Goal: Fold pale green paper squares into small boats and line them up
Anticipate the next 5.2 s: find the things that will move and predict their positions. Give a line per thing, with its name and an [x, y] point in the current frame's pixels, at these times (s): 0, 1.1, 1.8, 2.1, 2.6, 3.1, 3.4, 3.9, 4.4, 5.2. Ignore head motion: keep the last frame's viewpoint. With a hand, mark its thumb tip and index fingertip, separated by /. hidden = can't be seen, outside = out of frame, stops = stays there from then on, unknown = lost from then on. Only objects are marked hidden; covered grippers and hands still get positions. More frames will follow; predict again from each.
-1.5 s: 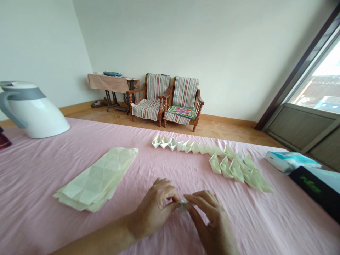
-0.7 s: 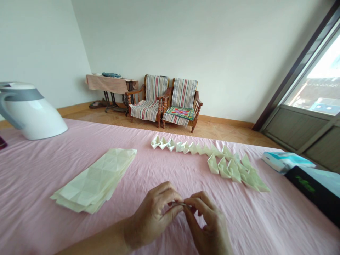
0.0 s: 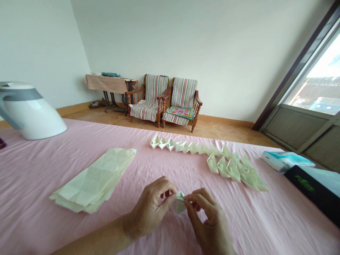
pale green paper boat: [180, 201] [182, 186] [182, 196] [181, 199] stops
left hand: [176, 193]/[177, 200] [164, 178]/[165, 184] [166, 183]/[165, 191] [164, 192]/[166, 195] [178, 205]/[186, 206] [180, 205]/[184, 204] [180, 207]/[190, 203] [180, 207]/[189, 203] [181, 208]/[187, 206] [175, 208]/[177, 211]
right hand: [188, 202]/[183, 206] [203, 195]/[200, 195] [199, 194]/[200, 203] [199, 199]/[199, 203] [200, 199]/[199, 203] [201, 203]/[195, 200] [197, 203]/[192, 206] [199, 206]/[193, 214] [198, 207]/[189, 211] [199, 210]/[186, 212]

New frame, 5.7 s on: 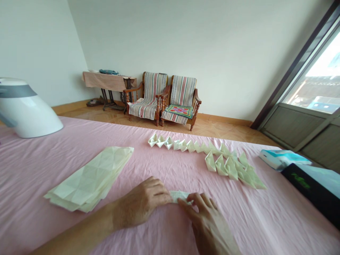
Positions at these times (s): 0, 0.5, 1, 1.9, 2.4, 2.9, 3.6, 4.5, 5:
pale green paper boat: [178, 196] [180, 197] [179, 198] [176, 197] [178, 198] [179, 198] [178, 204] [177, 200] [176, 200]
left hand: [165, 202]/[175, 204] [171, 208]/[175, 210] [168, 207]/[167, 213] [166, 207]/[171, 211] [166, 205]/[167, 214] [168, 200]/[175, 193] [164, 191]/[170, 198] [170, 198]/[176, 204] [170, 199]/[173, 207]
right hand: [194, 215]/[177, 200] [194, 216]/[179, 200] [201, 216]/[187, 210] [179, 219]/[172, 201] [189, 211]/[187, 203] [192, 202]/[191, 188] [196, 202]/[189, 196] [187, 205]/[178, 204] [185, 207]/[176, 207]

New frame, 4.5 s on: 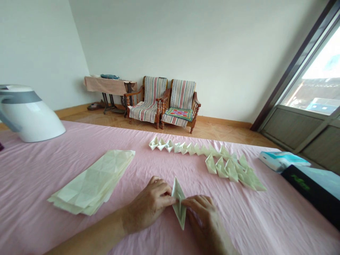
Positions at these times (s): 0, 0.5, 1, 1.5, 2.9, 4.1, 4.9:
pale green paper boat: [179, 203] [178, 202] [176, 203] [177, 199] [200, 160] stops
left hand: [172, 200]/[177, 206] [171, 201]/[175, 210] [170, 201]/[174, 209] [166, 199]/[175, 198] [165, 194]/[174, 192] [162, 202]/[173, 204] [122, 176]/[126, 178]
right hand: [188, 208]/[179, 206] [186, 210]/[178, 210] [190, 211]/[181, 203] [184, 221]/[183, 231] [205, 171]/[203, 174] [186, 196]/[187, 206] [184, 199]/[187, 210]

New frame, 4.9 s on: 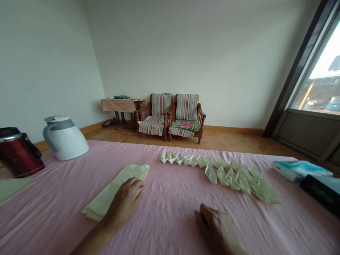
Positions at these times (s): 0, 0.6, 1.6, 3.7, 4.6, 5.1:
creased pale green paper sheet: [117, 188] [118, 191] [119, 192] [190, 213] [195, 217] [191, 221]
left hand: [141, 189]/[145, 190] [133, 187]/[132, 176] [128, 183]/[127, 193] [178, 199]/[172, 188] [176, 211]/[180, 208] [179, 219]/[183, 224]
right hand: [199, 212]/[203, 223] [198, 213]/[203, 225] [198, 213]/[204, 225] [211, 205]/[207, 204] [214, 204]/[210, 201] [208, 221]/[194, 213]

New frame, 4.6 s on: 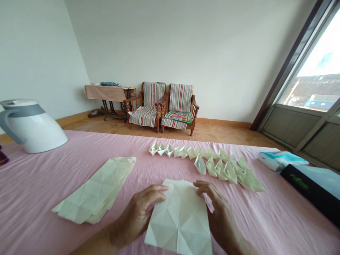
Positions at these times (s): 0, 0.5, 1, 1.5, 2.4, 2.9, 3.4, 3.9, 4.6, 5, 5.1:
creased pale green paper sheet: [180, 212] [177, 215] [178, 216] [182, 205] [181, 200] stops
left hand: [161, 206]/[165, 203] [164, 214]/[168, 218] [163, 216]/[167, 225] [164, 212]/[169, 207] [161, 209]/[172, 193] [163, 211]/[173, 201] [163, 209]/[171, 206] [162, 207]/[172, 202] [162, 206]/[176, 199] [166, 208]/[176, 201] [166, 208]/[176, 199]
right hand: [201, 197]/[197, 194] [194, 213]/[181, 206] [201, 223]/[185, 210] [193, 220]/[187, 206] [200, 204]/[202, 185] [198, 208]/[194, 201] [198, 208]/[192, 202] [197, 209]/[192, 201] [198, 211]/[193, 198] [172, 236]/[168, 212] [172, 237]/[167, 214]

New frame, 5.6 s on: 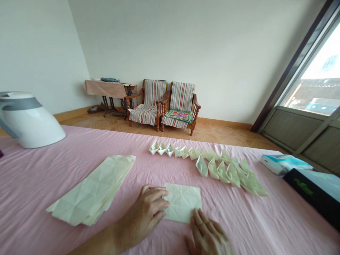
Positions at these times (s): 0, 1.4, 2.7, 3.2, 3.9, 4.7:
left hand: [165, 211]/[173, 210] [165, 216]/[168, 223] [165, 214]/[170, 219] [168, 213]/[174, 217] [165, 215]/[172, 211] [161, 214]/[171, 193]
right hand: [192, 232]/[189, 217] [197, 228]/[184, 210] [189, 209]/[190, 192] [189, 210]/[189, 200] [171, 240]/[168, 217] [192, 221]/[197, 207]

